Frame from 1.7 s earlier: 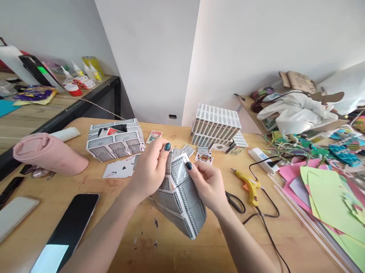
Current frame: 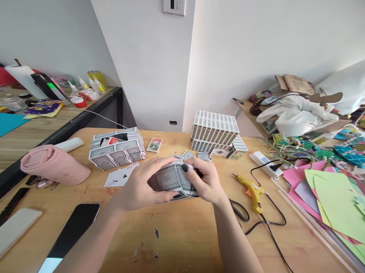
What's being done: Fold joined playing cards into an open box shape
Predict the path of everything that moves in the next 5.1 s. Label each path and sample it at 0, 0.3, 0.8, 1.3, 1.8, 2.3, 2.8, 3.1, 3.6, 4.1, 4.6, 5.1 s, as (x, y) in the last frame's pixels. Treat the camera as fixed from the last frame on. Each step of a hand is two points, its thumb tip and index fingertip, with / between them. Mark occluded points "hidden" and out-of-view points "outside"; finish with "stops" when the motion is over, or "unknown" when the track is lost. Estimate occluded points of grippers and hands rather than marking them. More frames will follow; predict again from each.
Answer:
unfinished playing-card box: (173, 179) (174, 182) (177, 176) (171, 179) (169, 186) (164, 188) (171, 195) (174, 184) (170, 186) stops
left hand: (174, 192)/(177, 161) (178, 194)/(179, 166) (181, 188)/(181, 159) (168, 148)/(163, 142) (168, 164)/(170, 162) (161, 163)/(166, 163) (155, 151)/(169, 157) (166, 166)/(174, 165) (163, 164)/(178, 166) (179, 187)/(178, 171) (178, 205)/(176, 173) unknown
right hand: (186, 168)/(182, 175) (185, 170)/(182, 176) (188, 164)/(184, 170) (178, 170)/(187, 141) (174, 164)/(173, 151) (177, 163)/(171, 153) (179, 162)/(171, 155) (183, 155)/(179, 149) (182, 155)/(175, 149) (186, 158)/(179, 162) (187, 175)/(186, 179) (190, 177)/(188, 181)

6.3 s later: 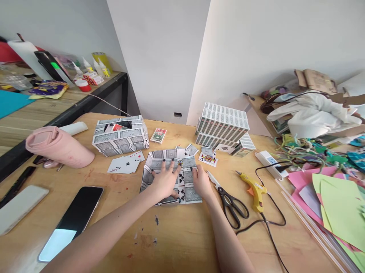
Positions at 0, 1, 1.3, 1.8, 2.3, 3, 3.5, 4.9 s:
unfinished playing-card box: (171, 178) (168, 178) (168, 179) (168, 179) (168, 179) (176, 191) (180, 196) (180, 199)
left hand: (178, 201)/(181, 167) (178, 197)/(179, 169) (177, 198)/(179, 169) (178, 199)/(179, 168) (178, 200)/(180, 170) (174, 155)/(180, 156) (174, 160)/(179, 162) (174, 162)/(184, 160)

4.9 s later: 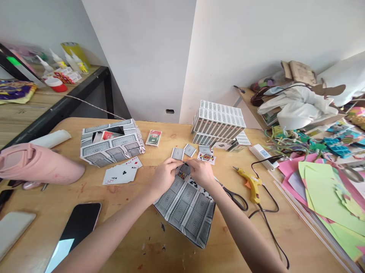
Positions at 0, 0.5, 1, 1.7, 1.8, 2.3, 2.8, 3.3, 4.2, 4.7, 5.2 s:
unfinished playing-card box: (185, 203) (185, 201) (185, 203) (184, 208) (184, 207) (188, 209) (188, 211) (194, 212) stops
left hand: (175, 166)/(185, 164) (171, 168)/(180, 166) (173, 169)/(180, 170) (177, 167)/(181, 166) (177, 166)/(182, 165) (177, 169)/(180, 173) (177, 171)/(181, 174) (176, 175)/(177, 180) (172, 176)/(175, 175) stops
right hand: (193, 166)/(186, 165) (191, 167)/(184, 165) (191, 168)/(184, 167) (187, 168)/(183, 168) (189, 168)/(182, 168) (190, 169)/(184, 165) (182, 180)/(189, 175) (177, 186)/(188, 175) (181, 181)/(183, 173) (180, 182)/(182, 171) (179, 183)/(180, 172)

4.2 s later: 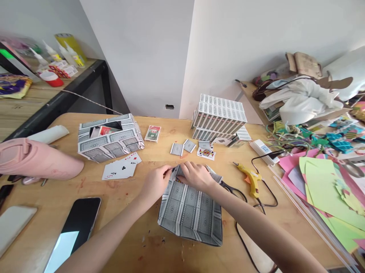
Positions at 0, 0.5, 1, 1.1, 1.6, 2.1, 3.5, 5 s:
right hand: (180, 176)/(182, 169) (178, 177)/(181, 166) (177, 178)/(179, 167) (178, 178)/(179, 167) (178, 178)/(178, 168) (178, 177)/(176, 168) (177, 174)/(176, 165) (188, 176)/(182, 171)

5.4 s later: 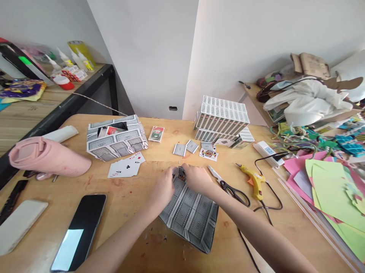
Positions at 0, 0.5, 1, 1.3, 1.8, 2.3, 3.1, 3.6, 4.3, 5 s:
unfinished playing-card box: (189, 210) (189, 209) (186, 194) (182, 192) stops
left hand: (170, 179)/(177, 170) (169, 182)/(175, 172) (176, 172)/(177, 166) (187, 201)/(182, 178) (185, 210)/(180, 173) (183, 208)/(180, 174) (184, 208)/(181, 174) (184, 208)/(181, 174) (184, 205)/(182, 174) (183, 205)/(182, 175)
right hand: (189, 176)/(185, 173) (189, 174)/(183, 172) (194, 166)/(193, 170) (193, 166)/(193, 166) (193, 166)/(192, 168) (190, 166)/(190, 169) (193, 162)/(187, 164) (191, 162)/(185, 165) (199, 175)/(201, 180) (201, 176)/(202, 186)

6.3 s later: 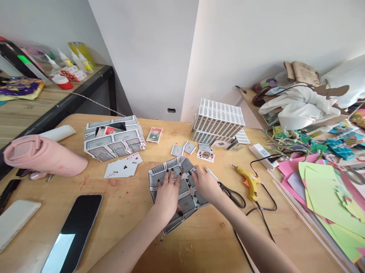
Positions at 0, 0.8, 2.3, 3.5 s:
unfinished playing-card box: (177, 192) (179, 193) (160, 186) (179, 206)
left hand: (177, 212)/(180, 175) (176, 212)/(180, 176) (190, 180)/(191, 162) (185, 171)/(184, 172)
right hand: (193, 174)/(194, 174) (195, 171)/(194, 174) (185, 176)/(185, 175) (194, 159)/(184, 154)

